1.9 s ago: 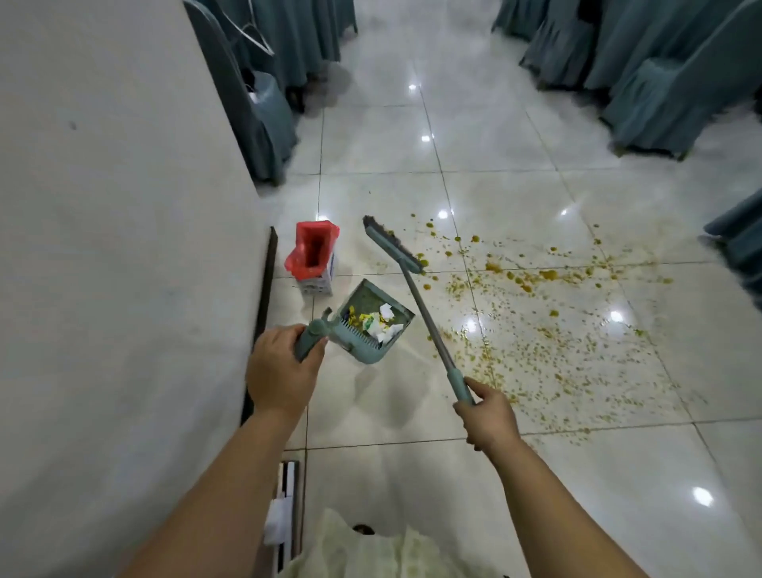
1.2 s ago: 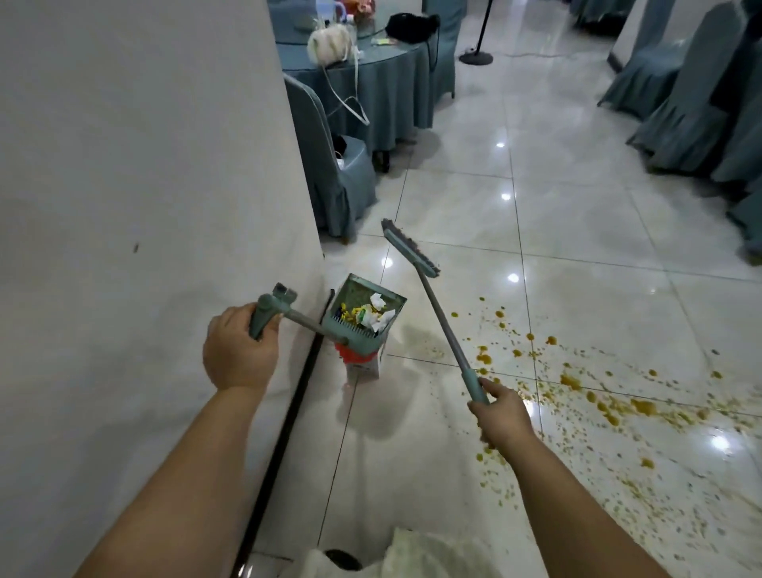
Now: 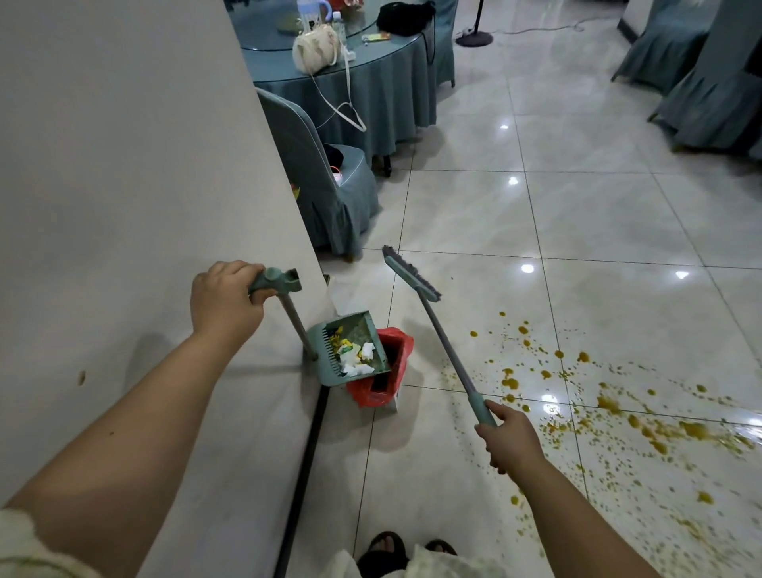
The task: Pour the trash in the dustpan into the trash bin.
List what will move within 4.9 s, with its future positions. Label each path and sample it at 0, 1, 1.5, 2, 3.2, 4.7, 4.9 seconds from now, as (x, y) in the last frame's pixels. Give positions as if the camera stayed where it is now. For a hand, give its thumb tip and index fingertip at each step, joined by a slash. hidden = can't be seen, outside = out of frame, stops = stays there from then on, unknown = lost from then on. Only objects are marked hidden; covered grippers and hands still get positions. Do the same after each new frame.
green long-handled dustpan: (345, 348) (382, 343) (396, 351) (401, 358) (391, 365) (392, 358) (387, 353)
green broom with yellow tip: (445, 342) (463, 339) (463, 346) (464, 358) (469, 377) (477, 357) (475, 356)
paper and food scraps: (354, 355) (380, 350) (403, 363) (406, 369) (400, 385) hidden hidden
left hand: (266, 289)/(258, 276) (361, 307)/(382, 288) (380, 331)/(369, 313) (390, 354)/(377, 342) (383, 428)/(385, 415) (367, 402)/(365, 376) (352, 387)/(341, 364)
right hand: (481, 425)/(488, 397) (496, 415)/(502, 392) (497, 423)/(502, 397) (502, 437)/(506, 409) (507, 457)/(509, 428) (518, 428)/(520, 403) (519, 425)/(518, 402)

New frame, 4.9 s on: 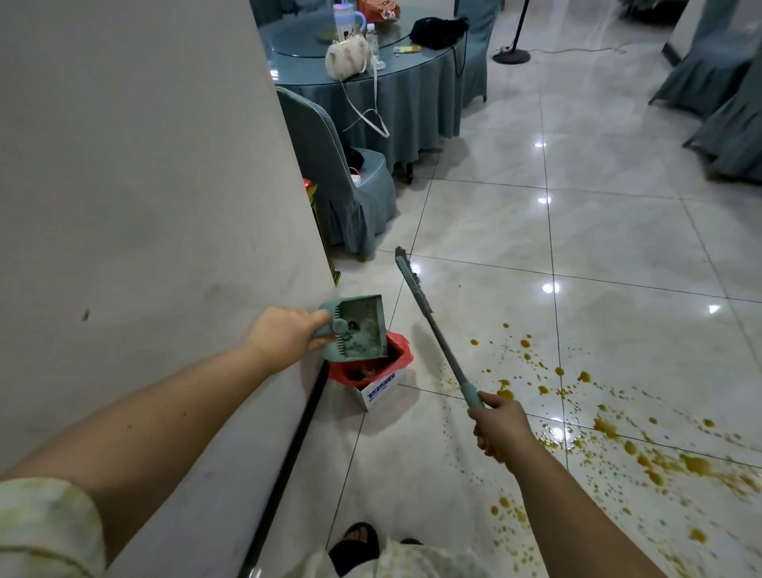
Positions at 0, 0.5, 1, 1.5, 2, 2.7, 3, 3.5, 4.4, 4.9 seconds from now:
green long-handled dustpan: (355, 328) (365, 294) (390, 274) (395, 301) (391, 307) (384, 305) (382, 309) (388, 307) stops
green broom with yellow tip: (443, 343) (435, 295) (399, 208) (393, 190) (388, 205) (376, 209) (376, 218) (371, 218) (370, 226) (370, 226)
left hand: (319, 354)/(311, 331) (343, 249)/(325, 249) (352, 190)/(345, 193) (365, 198)/(358, 203) (366, 202)/(357, 208) (365, 202)/(365, 193) (365, 210)/(371, 198) (361, 209)/(370, 196) (355, 209)/(358, 201) (329, 237)/(329, 233)
right hand: (474, 411)/(480, 392) (478, 333)/(472, 338) (418, 205)/(415, 208) (408, 182)/(406, 177) (386, 201)/(390, 199) (381, 219)/(374, 202) (379, 227)/(376, 218) (359, 228)/(367, 221) (380, 220)/(380, 219) (350, 231)/(351, 228)

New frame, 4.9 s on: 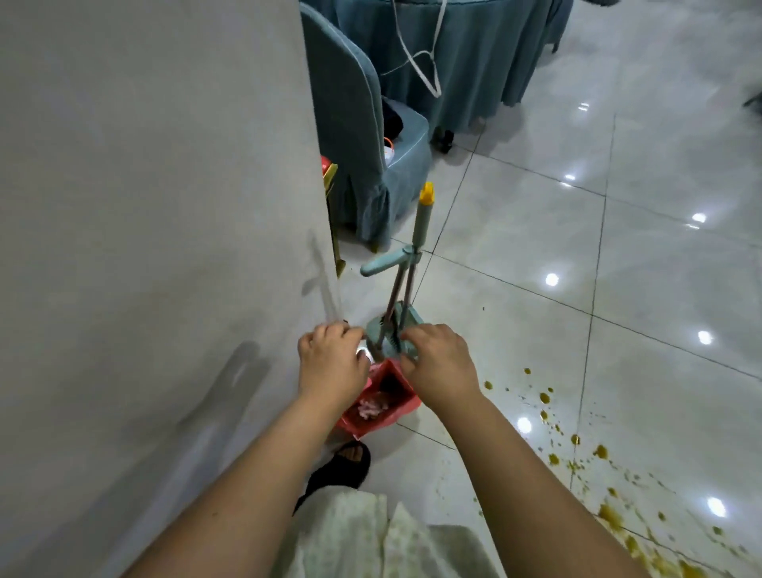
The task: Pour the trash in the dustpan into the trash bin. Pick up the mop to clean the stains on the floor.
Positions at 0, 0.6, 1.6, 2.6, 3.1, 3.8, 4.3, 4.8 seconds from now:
left hand: (363, 351)/(363, 336) outside unknown
right hand: (400, 353)/(400, 340) (211, 576)/(200, 541) unknown

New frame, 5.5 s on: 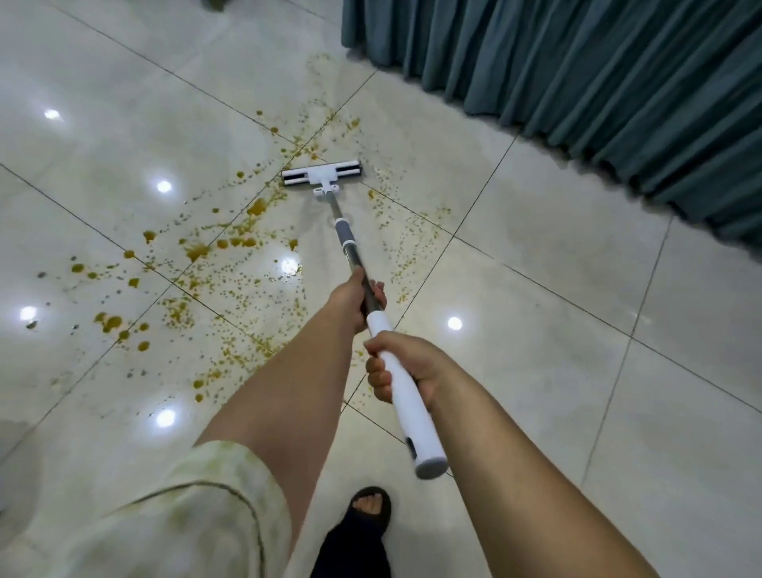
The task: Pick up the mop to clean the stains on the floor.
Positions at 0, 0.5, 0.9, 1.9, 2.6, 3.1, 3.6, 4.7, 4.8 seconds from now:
white sponge mop: (360, 272) (355, 271) (413, 505) outside hidden outside (588, 511) (456, 8) outside
left hand: (365, 269)/(374, 283) (355, 269)/(368, 283) (401, 440)/(419, 463) outside outside outside (520, 442)/(540, 456) (443, 60)/(455, 63) (424, 45)/(437, 49)
right hand: (363, 353)/(372, 355) (358, 336)/(359, 347) outside outside unknown

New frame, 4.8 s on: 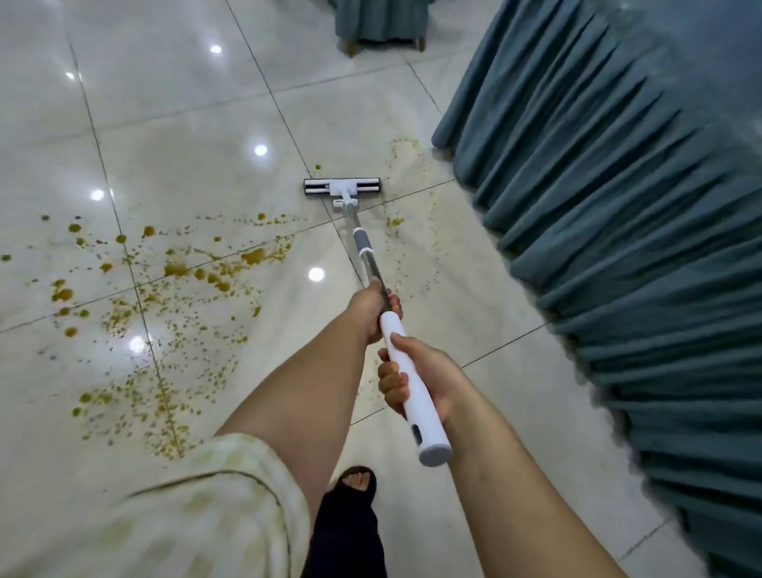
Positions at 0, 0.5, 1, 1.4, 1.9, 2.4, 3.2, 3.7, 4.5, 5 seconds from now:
white sponge mop: (374, 272) (398, 285) (466, 506) outside outside outside outside outside outside outside
left hand: (382, 280)/(390, 295) (399, 292)/(408, 309) (451, 467)/(463, 498) outside outside outside outside outside outside outside
right hand: (383, 341)/(383, 360) (410, 355)/(410, 373) outside outside outside unknown

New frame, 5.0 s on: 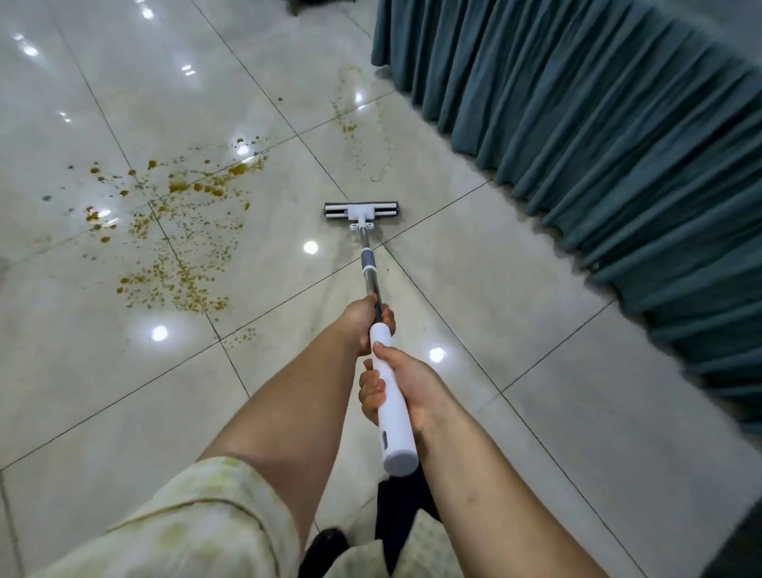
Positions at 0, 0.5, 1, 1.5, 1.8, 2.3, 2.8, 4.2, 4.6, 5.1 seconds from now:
white sponge mop: (373, 286) (326, 451) outside outside (365, 540) (374, 304) (430, 146) outside outside outside
left hand: (380, 299)/(387, 309) (349, 435)/(352, 450) outside outside (379, 506)/(390, 522) (385, 317)/(393, 322) (430, 169)/(437, 173) outside outside (409, 22)/(415, 21)
right hand: (362, 349)/(367, 369) (301, 576)/outside outside outside outside (371, 367)/(368, 389) (443, 162)/(440, 173) outside outside outside

